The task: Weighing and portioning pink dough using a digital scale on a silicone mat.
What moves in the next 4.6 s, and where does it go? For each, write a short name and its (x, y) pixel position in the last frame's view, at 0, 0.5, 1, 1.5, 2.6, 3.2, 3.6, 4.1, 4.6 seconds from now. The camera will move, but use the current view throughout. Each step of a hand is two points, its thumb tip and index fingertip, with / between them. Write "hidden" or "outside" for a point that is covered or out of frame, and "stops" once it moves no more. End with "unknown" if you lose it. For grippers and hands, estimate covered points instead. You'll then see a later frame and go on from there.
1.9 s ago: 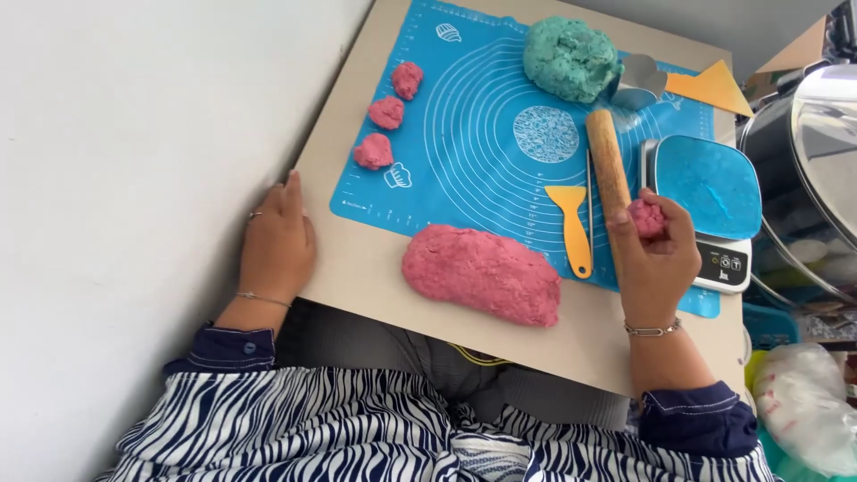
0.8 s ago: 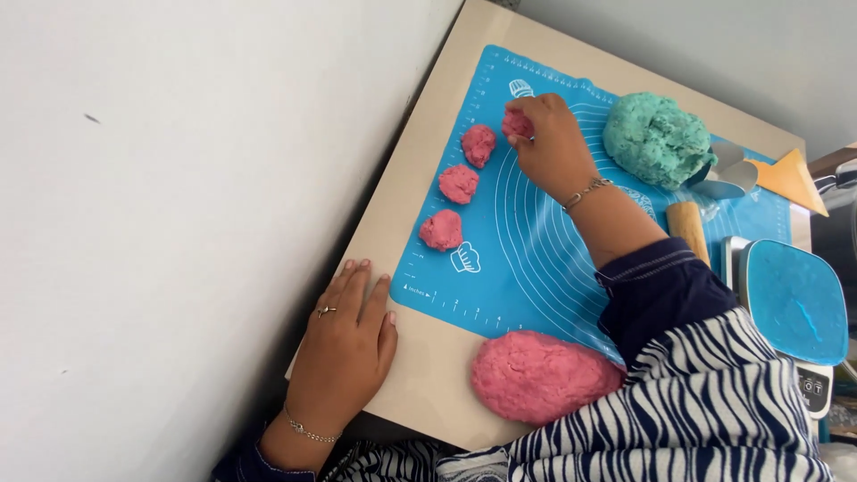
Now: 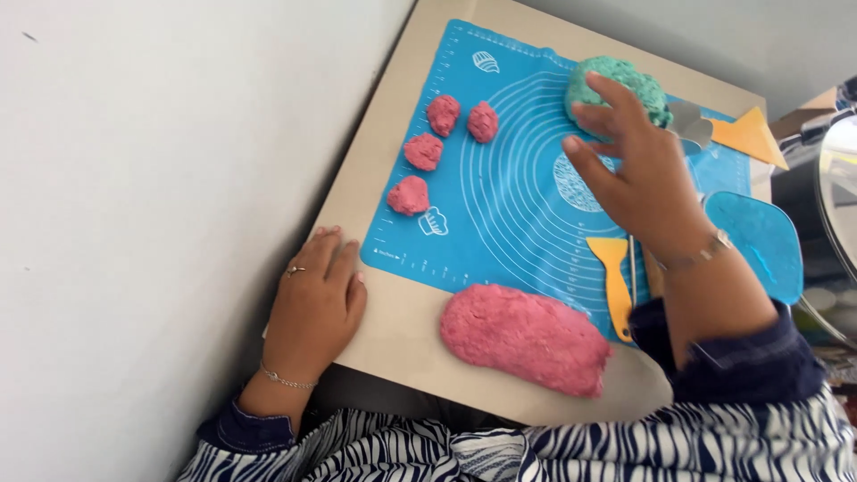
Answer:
left hand: (359, 273)/(357, 243) (375, 294)/(378, 268) (599, 372)/(619, 334) (596, 363)/(601, 326) (611, 355)/(598, 334) stops
right hand: (568, 146)/(590, 82) (656, 317)/(650, 315) (659, 380)/(646, 350) (565, 398)/(616, 336) (569, 382)/(594, 365) (571, 403)/(630, 355) (586, 387)/(603, 358) (623, 395)/(643, 356) (594, 387)/(607, 367)

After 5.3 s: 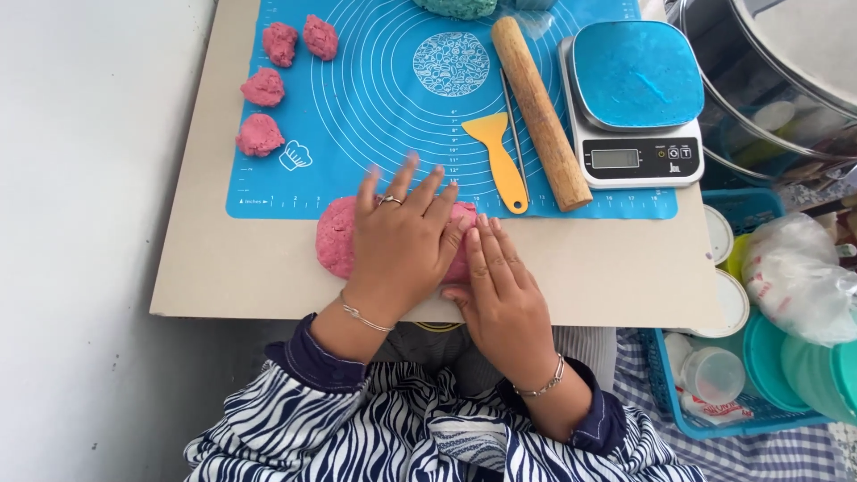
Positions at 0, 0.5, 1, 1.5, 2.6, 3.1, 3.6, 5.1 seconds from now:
left hand: (468, 217)/(455, 188) (466, 205)/(441, 219) (401, 211)/(379, 188) (380, 193)/(367, 213) (349, 213)/(341, 219) (446, 215)/(418, 212) (434, 206)/(420, 198) (517, 235)/(488, 228)
right hand: (442, 284)/(465, 232) (473, 271)/(481, 238) (465, 288)/(482, 230) (475, 273)/(490, 227) (476, 265)/(495, 229) (482, 269)/(496, 232) (516, 268)/(514, 229) (551, 243)/(545, 225)

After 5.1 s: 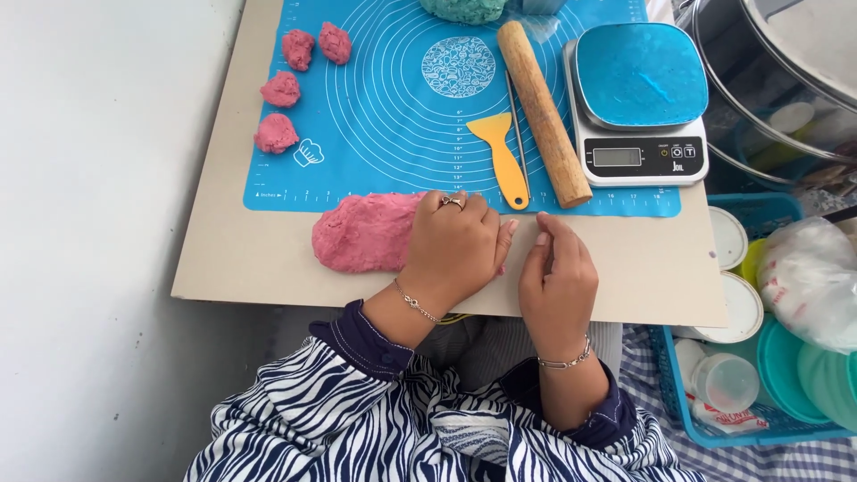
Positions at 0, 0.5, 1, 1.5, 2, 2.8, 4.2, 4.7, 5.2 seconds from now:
large pink dough log: (407, 234) (406, 235) (408, 235) (406, 235) (406, 235) (403, 236) (388, 233) (396, 235) (396, 236)
left hand: (514, 228)/(488, 221) (512, 211)/(491, 223) (509, 291)/(501, 235) (513, 248)/(494, 249) (529, 272)/(517, 215) (457, 246)/(471, 201) (450, 218)/(436, 226) (449, 223)/(436, 232) (469, 229)/(465, 190)
right hand: (547, 236)/(542, 218) (536, 236)/(539, 219) (546, 237)/(544, 219) (534, 235)/(539, 219) (544, 236)/(542, 221) (543, 239)/(545, 210) (461, 254)/(465, 209) (486, 261)/(480, 216) (476, 267)/(475, 235)

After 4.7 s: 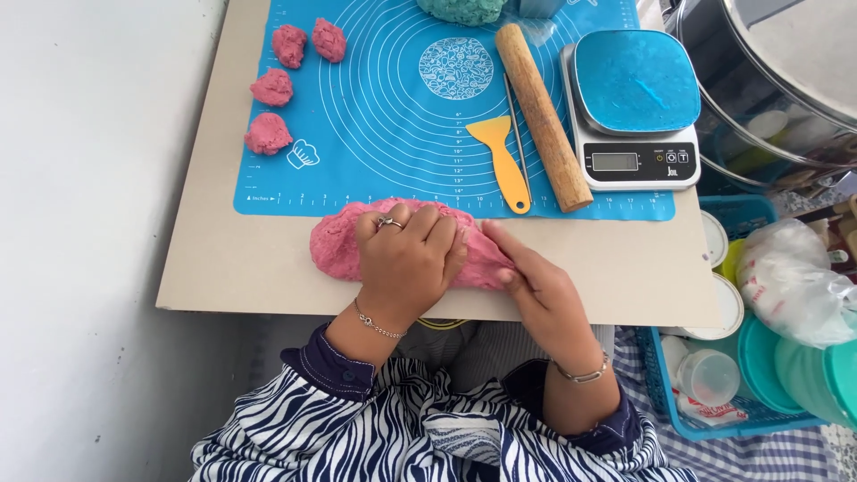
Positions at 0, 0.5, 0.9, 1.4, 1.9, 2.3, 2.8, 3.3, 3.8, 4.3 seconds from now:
torn lump of pink dough: hidden hidden hidden (546, 296) (601, 299) (707, 294) (709, 226) (661, 84) (647, 87) (647, 87)
left hand: (457, 230)/(443, 238) (479, 236)/(474, 197) (463, 217)/(447, 227) (461, 217)/(445, 232) (459, 218)/(443, 228) (455, 218)/(442, 224) (457, 227)/(449, 216) (464, 233)/(454, 216) (471, 221)/(466, 207) (474, 221)/(473, 215)
right hand: (494, 268)/(487, 222) (480, 273)/(481, 240) (502, 278)/(487, 263) (546, 294)/(524, 289) (623, 301)/(604, 298) (696, 286)/(712, 271) (706, 236)/(729, 204) (673, 73)/(685, 76) (713, 61)/(726, 33) (506, 304)/(535, 265)

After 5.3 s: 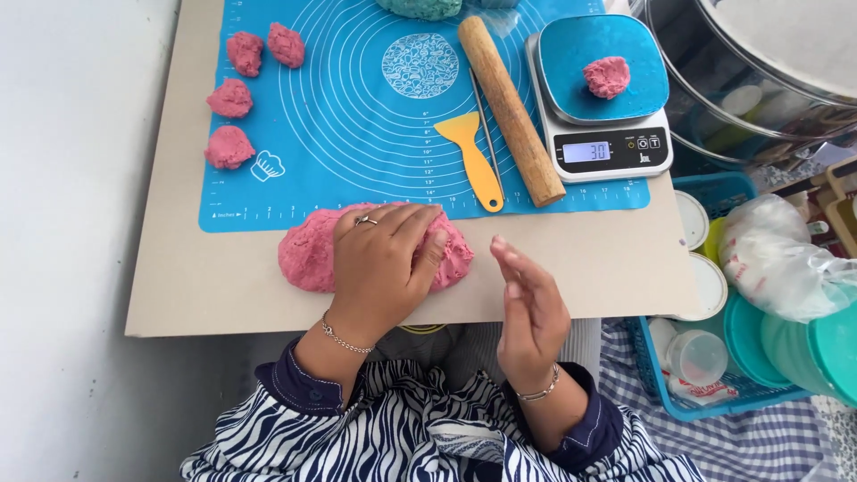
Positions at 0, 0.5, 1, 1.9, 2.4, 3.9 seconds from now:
left hand: (448, 237)/(440, 210) (448, 237)/(443, 209) (421, 256)/(437, 200) (442, 252)/(436, 213) (446, 256)/(437, 214) (446, 275)/(446, 223)
right hand: (516, 285)/(505, 253) (496, 277)/(493, 244) (422, 288)/(438, 222) (416, 316)/(443, 248) (443, 293)/(455, 243) (441, 305)/(445, 240)

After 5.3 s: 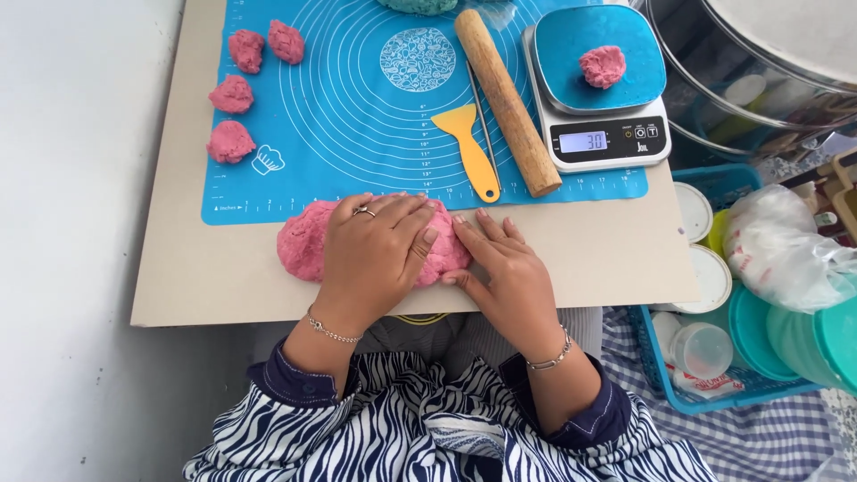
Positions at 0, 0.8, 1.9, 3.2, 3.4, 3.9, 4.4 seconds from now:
tiny pinch of pink dough: hidden hidden (485, 289) (591, 59) (601, 58) stops
right hand: (441, 278)/(456, 223) (438, 276)/(437, 235) (494, 284)/(476, 292) (604, 58)/(595, 54) (662, 46)/(636, 30) (514, 234)/(504, 224) (429, 296)/(442, 238)

